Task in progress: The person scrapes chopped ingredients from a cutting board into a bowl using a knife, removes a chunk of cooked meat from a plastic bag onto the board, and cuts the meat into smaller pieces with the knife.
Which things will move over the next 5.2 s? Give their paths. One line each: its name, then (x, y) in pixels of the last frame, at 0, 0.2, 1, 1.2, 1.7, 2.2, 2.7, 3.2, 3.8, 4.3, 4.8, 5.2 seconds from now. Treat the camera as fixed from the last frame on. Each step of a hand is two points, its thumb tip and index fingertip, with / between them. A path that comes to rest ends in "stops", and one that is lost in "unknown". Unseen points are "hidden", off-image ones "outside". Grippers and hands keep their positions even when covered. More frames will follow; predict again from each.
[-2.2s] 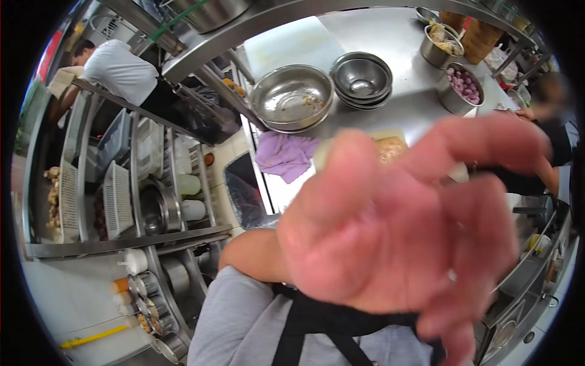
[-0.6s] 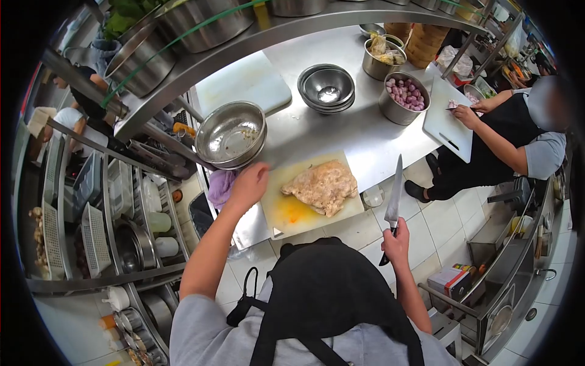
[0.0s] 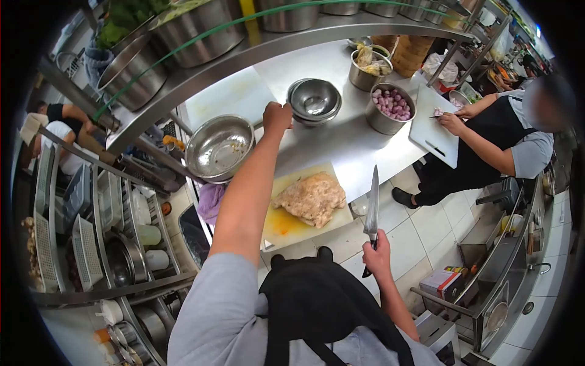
chef's knife with black handle: (372, 209) (384, 218) (375, 211) (368, 213) (361, 217) (366, 219) (361, 214) (353, 209) (360, 220) (359, 212) (308, 224) (298, 232)
medium steel bowl: (314, 99) (315, 96) (274, 104) (284, 130) (291, 149) stops
small piece of cooked meat: hidden hidden hidden hidden hidden hidden hidden hidden (303, 216) (302, 222) (268, 224) (270, 222)
left hand: (288, 106)/(285, 111) (294, 94)/(288, 99) (255, 95)/(248, 92) (260, 123)/(253, 118) (271, 184)/(270, 181) (280, 188)/(280, 187) (262, 195)/(264, 195) (196, 230)/(194, 217) (284, 200)/(282, 188) (295, 224)/(299, 214) (270, 232)/(262, 220) (272, 229)/(266, 219)
right hand: (367, 243)/(369, 234) (376, 250)/(377, 241) (374, 247)/(373, 239) (370, 249)/(369, 240) (362, 254)/(362, 245) (367, 254)/(366, 243) (363, 248)/(362, 238) (354, 245)/(354, 236) (359, 254)/(359, 245) (360, 245)/(361, 236) (332, 255)/(332, 244) (323, 264)/(324, 254)

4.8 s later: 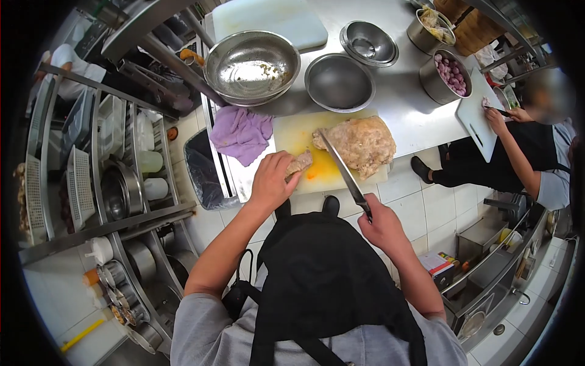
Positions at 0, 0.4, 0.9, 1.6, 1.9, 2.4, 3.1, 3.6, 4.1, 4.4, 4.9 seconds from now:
chef's knife with black handle: (346, 174) (331, 180) (337, 180) (336, 178) (337, 178) (336, 177) (332, 175) (333, 179) (327, 173) (325, 175) (323, 183)
small piece of cooked meat: (298, 164) (301, 162) (290, 152) (286, 147) (286, 147) (288, 144) (285, 147) (285, 147) (303, 155) (299, 155) (298, 160)
left hand: (297, 174)/(291, 158) (301, 170)/(296, 157) (289, 148)/(290, 147) (265, 164)/(262, 146) (213, 173)/(209, 166) (284, 158)/(283, 152) (210, 166)/(206, 151) (263, 160)/(264, 137) (302, 164)/(298, 150) (299, 163)/(294, 152) (297, 170)/(295, 158)
right hand: (365, 215)/(367, 204) (352, 223)/(356, 212) (353, 222)/(358, 211) (354, 218)/(358, 207) (353, 218)/(354, 204) (350, 218)/(350, 197) (348, 218)/(348, 183) (349, 223)/(348, 187) (345, 219)/(342, 182) (343, 221)/(341, 183) (342, 226)/(339, 192)

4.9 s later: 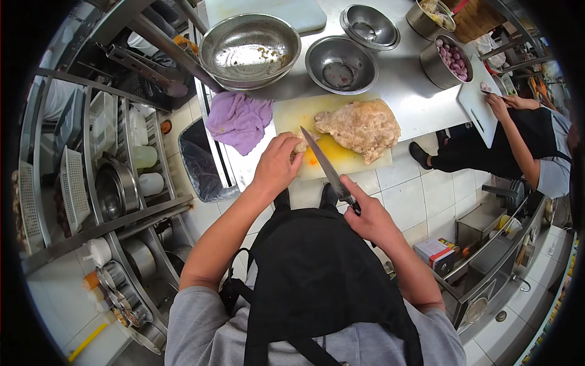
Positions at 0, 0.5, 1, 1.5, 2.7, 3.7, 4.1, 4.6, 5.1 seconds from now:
chef's knife with black handle: (328, 168) (325, 168) (328, 170) (331, 157) (328, 157) (328, 154) (330, 157) (329, 155) (315, 139)
left hand: (300, 156)/(298, 142) (300, 155)/(297, 145) (301, 155)/(298, 144) (306, 151)/(305, 139) (288, 139)/(285, 137) (241, 142)/(242, 132) (242, 142)/(240, 133) (309, 148)/(306, 137) (309, 147)/(308, 137)
right hand: (350, 212)/(345, 177) (347, 210)/(342, 177) (351, 213)/(345, 182) (354, 209)/(348, 175) (358, 207)/(347, 172) (357, 205)/(346, 171) (358, 206)/(348, 171) (359, 206)/(348, 170) (349, 186)/(336, 154)

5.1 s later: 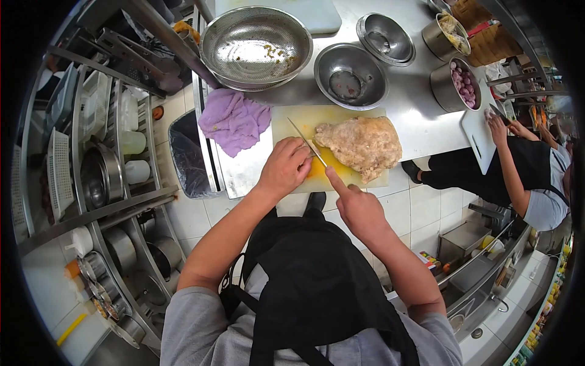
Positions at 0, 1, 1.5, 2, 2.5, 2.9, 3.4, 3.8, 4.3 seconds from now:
chef's knife with black handle: (314, 153) (342, 188) (343, 183) (339, 189) (333, 184) (356, 212) (345, 200) (341, 193) (321, 176)
small piece of cooked meat: (304, 151) (307, 147) (274, 151) (274, 151) (274, 151) (274, 151) (274, 151) (274, 151) (293, 147)
left hand: (307, 160)/(308, 150) (308, 160)/(315, 150) (314, 168)/(316, 159) (314, 169)/(314, 162) (312, 166)/(314, 159) (319, 168)/(328, 156) (326, 153)/(331, 139) (300, 135)/(298, 113) (293, 159)/(292, 146)
right hand: (344, 205)/(334, 172) (368, 243)/(362, 212) (361, 236)/(360, 202) (363, 240)/(356, 207) (354, 231)/(348, 202) (377, 255)/(371, 230) (364, 249)/(361, 222) (361, 241)/(358, 212) (346, 225)/(335, 192)

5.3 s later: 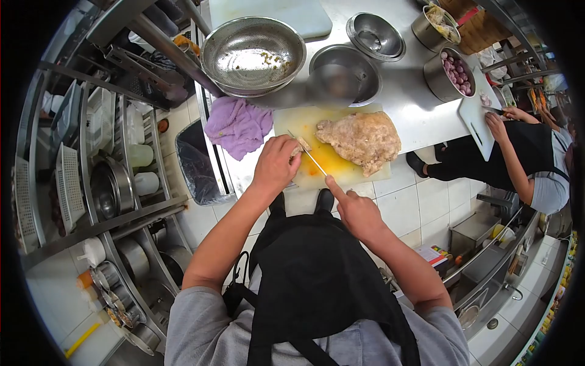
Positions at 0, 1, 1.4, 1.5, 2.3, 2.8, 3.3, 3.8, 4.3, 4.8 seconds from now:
chef's knife with black handle: (315, 163) (348, 191) (339, 182) (339, 182) (338, 184) (349, 198) (349, 198) (345, 188) (325, 173) (304, 150)
small piece of cooked meat: (298, 147) hidden hidden hidden hidden (279, 157) (285, 155) (291, 152) (299, 151) (297, 153)
left hand: (297, 156)/(295, 143) (315, 170)/(316, 159) (316, 168)/(315, 162) (317, 168)/(315, 162) (317, 168)/(316, 162) (317, 171)/(323, 157) (331, 150)/(330, 136) (290, 163)/(287, 145) (298, 161)/(296, 148) (298, 160)/(296, 146)
right hand: (342, 208)/(331, 178) (372, 240)/(367, 209) (365, 231)/(357, 200) (365, 231)/(356, 200) (362, 228)/(352, 202) (378, 242)/(366, 216) (373, 242)/(364, 216) (370, 233)/(363, 206) (354, 218)/(342, 186) (337, 196)/(324, 167)

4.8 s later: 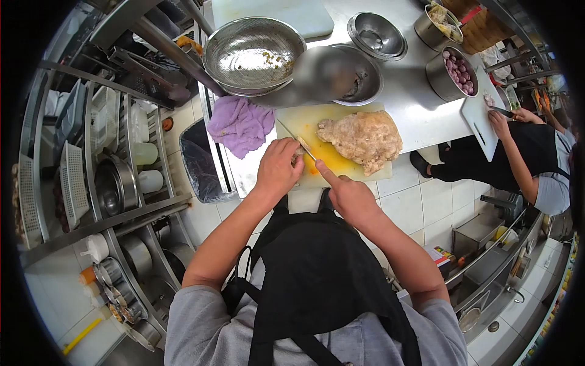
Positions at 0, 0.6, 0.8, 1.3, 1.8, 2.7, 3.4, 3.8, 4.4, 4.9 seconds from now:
chef's knife with black handle: (304, 148) (328, 176) (336, 185) (349, 191) (342, 185) (342, 190) (350, 199) (344, 193) (322, 176) (307, 161)
left hand: (299, 158)/(297, 145) (296, 158)/(294, 142) (297, 152)/(300, 135) (315, 165)/(318, 155) (319, 173)/(319, 165) (318, 169)/(320, 161) (327, 160)/(328, 151) (308, 127)/(304, 112) (294, 160)/(293, 151) (294, 159)/(292, 150)
right hand: (337, 195)/(324, 165) (355, 218)/(343, 191) (366, 230)/(355, 203) (371, 237)/(367, 210) (366, 233)/(359, 203) (367, 234)/(357, 207) (375, 243)/(365, 218) (369, 237)/(362, 211) (350, 223)/(339, 191) (335, 201)/(319, 173)

